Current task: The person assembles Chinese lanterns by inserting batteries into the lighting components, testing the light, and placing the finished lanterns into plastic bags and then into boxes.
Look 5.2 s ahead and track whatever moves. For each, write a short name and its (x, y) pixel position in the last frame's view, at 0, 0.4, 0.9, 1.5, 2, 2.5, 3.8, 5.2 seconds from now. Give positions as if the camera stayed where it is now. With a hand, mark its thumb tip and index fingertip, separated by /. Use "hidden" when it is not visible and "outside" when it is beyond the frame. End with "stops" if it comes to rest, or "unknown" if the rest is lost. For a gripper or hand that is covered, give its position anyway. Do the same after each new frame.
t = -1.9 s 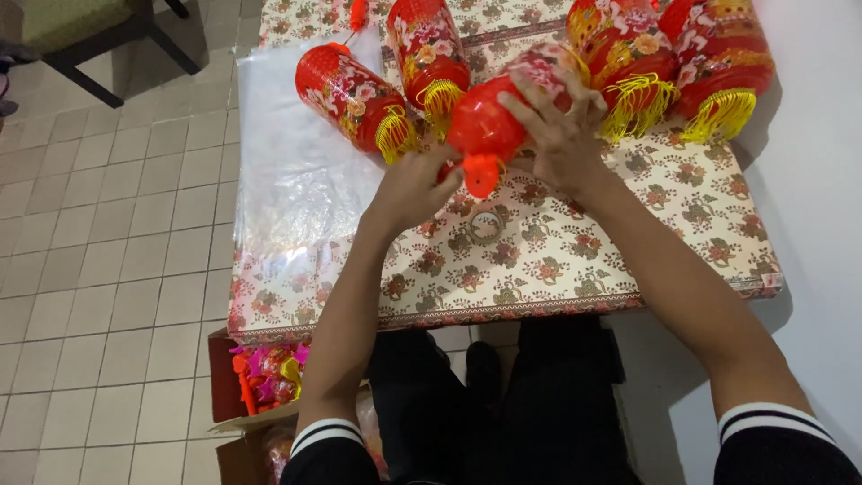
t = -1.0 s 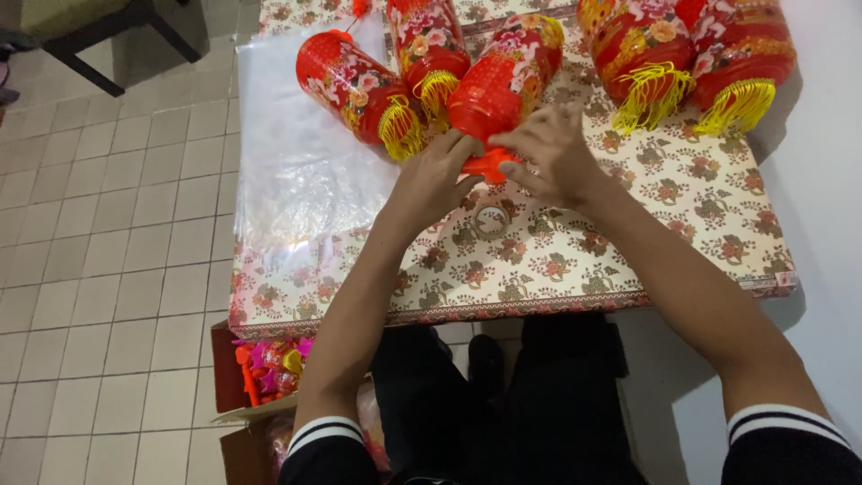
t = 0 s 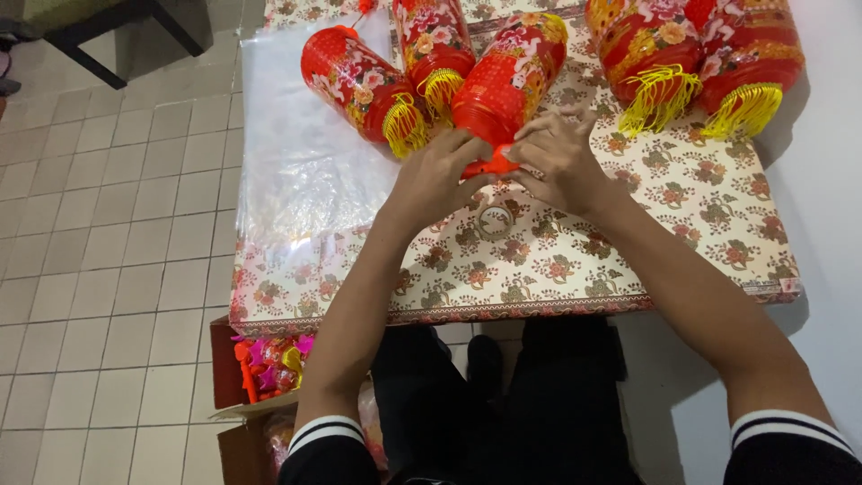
left hand: (489, 181)/(490, 158) (488, 177)/(486, 160) (490, 173)/(493, 165) (492, 179)/(497, 174) (487, 191)/(485, 163) (480, 164)/(488, 184) (489, 170)/(482, 167) (476, 175)/(475, 164)
right hand: (502, 169)/(514, 159) (507, 159)/(517, 161) (504, 159)/(515, 162) (496, 162)/(506, 170) (501, 157)/(514, 172) (500, 161)/(509, 174) (496, 173)/(500, 162) (498, 200)/(502, 186)

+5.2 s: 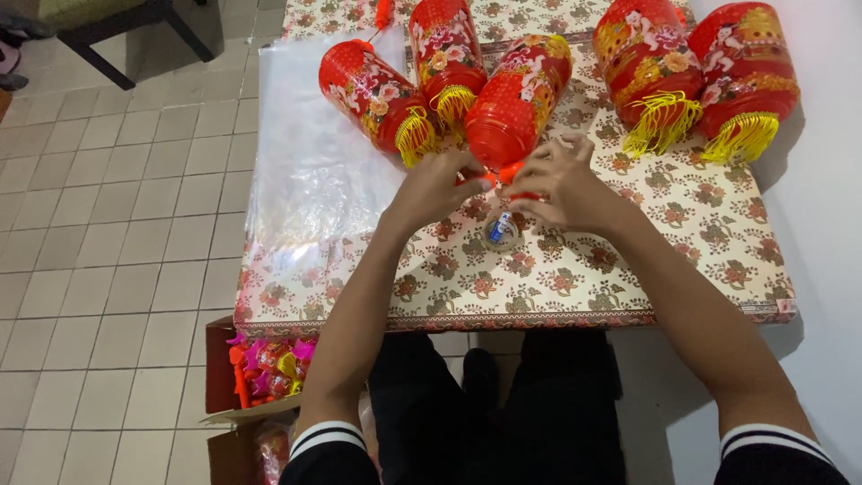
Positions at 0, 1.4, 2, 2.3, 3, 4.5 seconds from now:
left hand: (486, 187)/(485, 176) (475, 149)/(462, 157) (493, 168)/(479, 181) (515, 188)/(502, 179) (507, 180)/(505, 168) (505, 179)/(505, 157)
right hand: (506, 212)/(510, 199) (515, 203)/(509, 191) (516, 198)/(512, 170) (517, 194)/(515, 168) (520, 187)/(510, 172) (525, 172)/(529, 158)

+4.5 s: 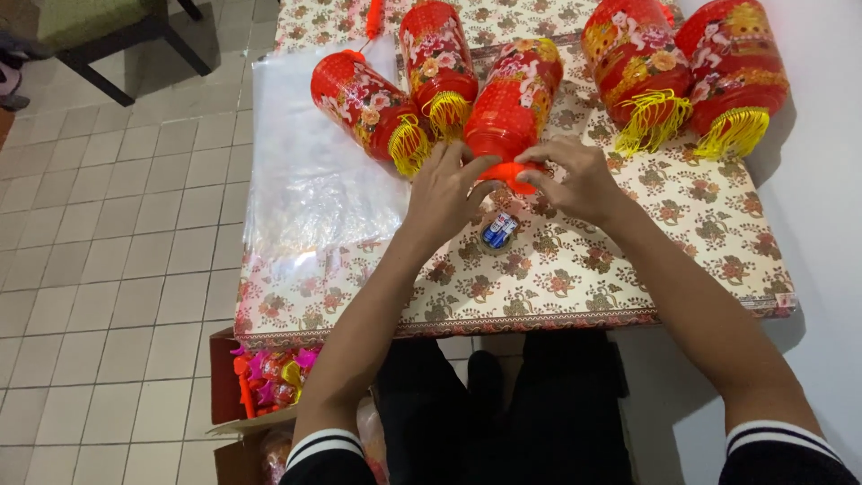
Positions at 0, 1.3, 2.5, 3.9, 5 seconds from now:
large red lantern with yellow tassel: (513, 104) (510, 103) (507, 102) (518, 124) (501, 134)
left hand: (497, 185)/(496, 163) (497, 188)/(481, 170) (493, 192)/(487, 175) (447, 169)/(468, 152) (478, 156)/(451, 156)
right hand: (517, 177)/(520, 164) (519, 169)/(519, 150) (512, 181)/(512, 157) (514, 170)/(548, 107) (537, 174)/(536, 131)

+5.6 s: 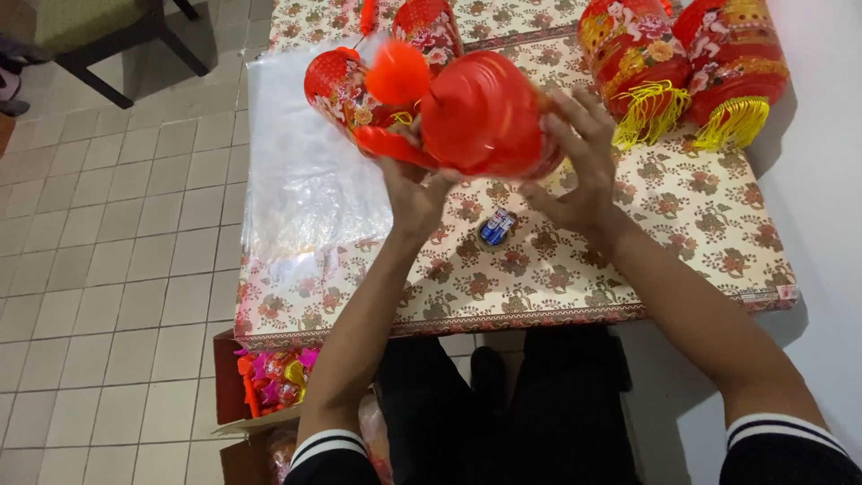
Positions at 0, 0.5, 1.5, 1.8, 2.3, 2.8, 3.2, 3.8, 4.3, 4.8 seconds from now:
large red lantern with yellow tassel: (488, 116) (458, 108) (423, 93) (411, 90) (431, 94) (440, 94) (418, 87) (478, 122) (499, 123) (513, 109)
left hand: (464, 177)/(428, 134) (455, 144)/(426, 123) (399, 123)/(377, 109) (391, 118)/(362, 103) (402, 122)/(388, 110) (407, 114)/(396, 101) (386, 105)/(375, 97) (411, 132)/(428, 121) (478, 149)/(484, 138) (477, 151)/(481, 135)
right hand: (517, 183)/(550, 114) (558, 158)/(554, 109) (516, 168)/(511, 160) (514, 159)/(516, 157) (508, 174)/(513, 181) (527, 148)/(515, 128) (538, 125)/(540, 125) (524, 165)/(519, 108) (579, 146)/(519, 128) (576, 135)/(509, 117)

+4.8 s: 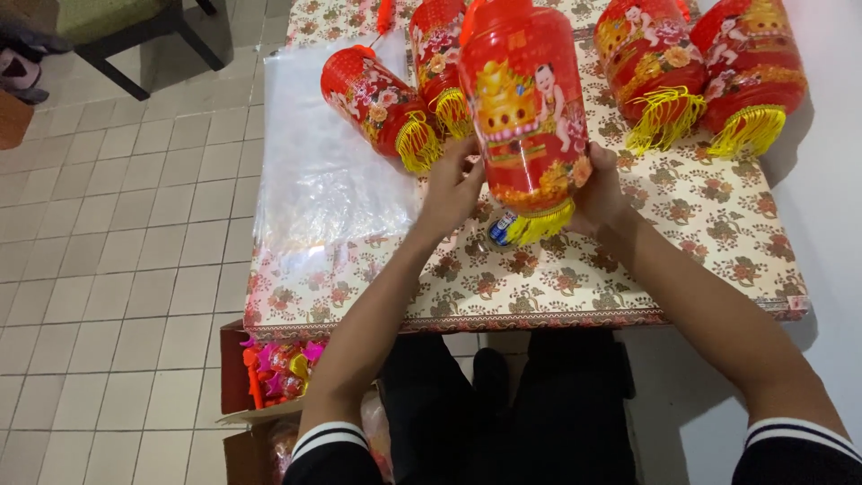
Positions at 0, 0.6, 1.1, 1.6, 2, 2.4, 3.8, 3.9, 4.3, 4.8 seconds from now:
large red lantern with yellow tassel: (528, 110) (544, 74) (547, 75) (527, 92) (524, 93) (499, 138) (358, 174) (353, 177) (329, 170) (311, 192)
small red lantern with yellow tassel: (372, 100) (382, 89) (446, 75) stops
clear plastic bag: (330, 164) (330, 164) (330, 164) (317, 177) (317, 179) (307, 191) (374, 196) (373, 192) (360, 196) (333, 202)
left hand: (490, 152)/(494, 136) (415, 106)/(350, 85) (429, 128)/(402, 87) (340, 207)/(339, 190) (381, 218)/(382, 181) (372, 190)/(372, 179) (415, 268)/(384, 190) (372, 246)/(354, 197) (354, 223)/(352, 221) (324, 199)/(323, 202)
right hand: (590, 138)/(523, 119) (593, 116)/(550, 113) (599, 112)/(550, 104) (577, 125)/(542, 109) (572, 128)/(549, 110) (541, 179)/(524, 123) (396, 181)/(393, 145) (397, 178)/(394, 148) (386, 158)/(383, 142) (486, 211)/(494, 108)

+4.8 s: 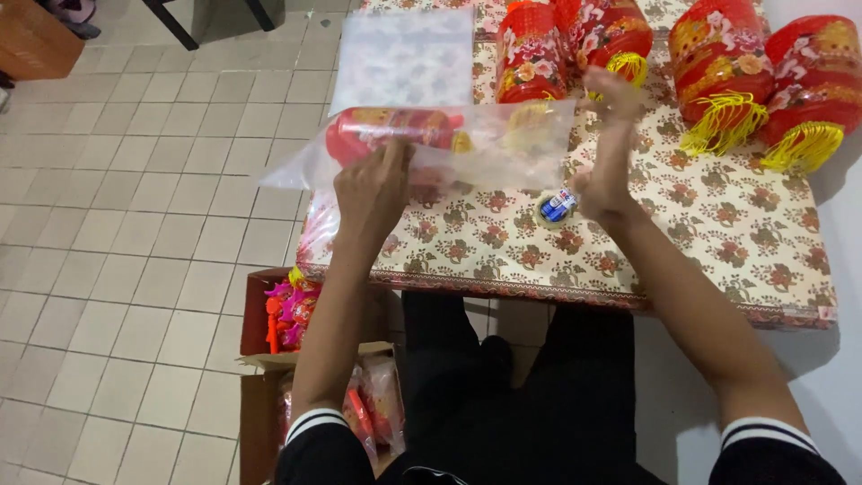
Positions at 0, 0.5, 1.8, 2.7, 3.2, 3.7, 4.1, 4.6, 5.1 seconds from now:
large red lantern with yellow tassel: (393, 141) (416, 148) (417, 159) (458, 139) (495, 133) (494, 144) (455, 121) (402, 153) (351, 67)
clear plastic bag: (431, 145) (457, 152) (459, 136) (436, 101) (526, 113) (491, 169) (455, 137) (395, 170) (369, 67)
left hand: (405, 149)/(401, 152) (370, 190)/(373, 171) (406, 118)/(392, 117) (445, 198)/(374, 105) (524, 183)/(436, 80) (509, 167)/(456, 105) (467, 149)/(366, 82) (406, 216)/(332, 125) (393, 82)/(240, 24)
right hand: (575, 170)/(595, 79) (539, 140)/(550, 146) (627, 117)/(642, 95) (518, 119)/(497, 84) (664, 13)/outside (470, 206)/(431, 148) (447, 163)/(540, 67) (400, 201)/(468, 77) (394, 89)/(420, 7)

